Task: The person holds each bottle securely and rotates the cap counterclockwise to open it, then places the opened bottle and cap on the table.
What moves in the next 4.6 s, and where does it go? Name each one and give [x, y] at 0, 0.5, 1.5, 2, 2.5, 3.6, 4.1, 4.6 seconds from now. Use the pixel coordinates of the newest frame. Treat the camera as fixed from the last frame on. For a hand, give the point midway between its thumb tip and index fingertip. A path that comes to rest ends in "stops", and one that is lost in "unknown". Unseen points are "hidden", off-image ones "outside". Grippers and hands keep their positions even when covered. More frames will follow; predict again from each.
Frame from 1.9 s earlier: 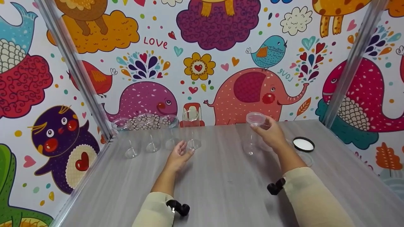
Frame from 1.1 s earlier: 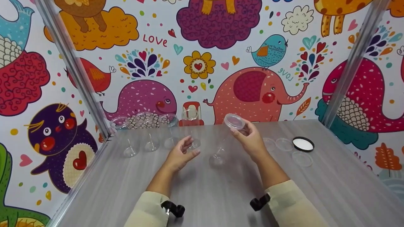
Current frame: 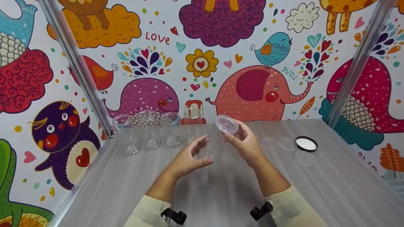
clear plastic screw cap: [227, 124] [224, 125] [228, 130] [226, 130] [226, 131] stops

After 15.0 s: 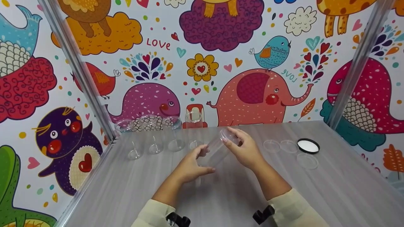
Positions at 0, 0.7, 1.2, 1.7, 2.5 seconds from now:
clear plastic bottle: [213, 151] [212, 150] [213, 148] [218, 139] hidden
clear plastic screw cap: [229, 137] [237, 132] [253, 137] [271, 145] hidden
left hand: [212, 160] [210, 159] [213, 155] [218, 145] unknown
right hand: [224, 137] [233, 132] [250, 137] [271, 146] unknown

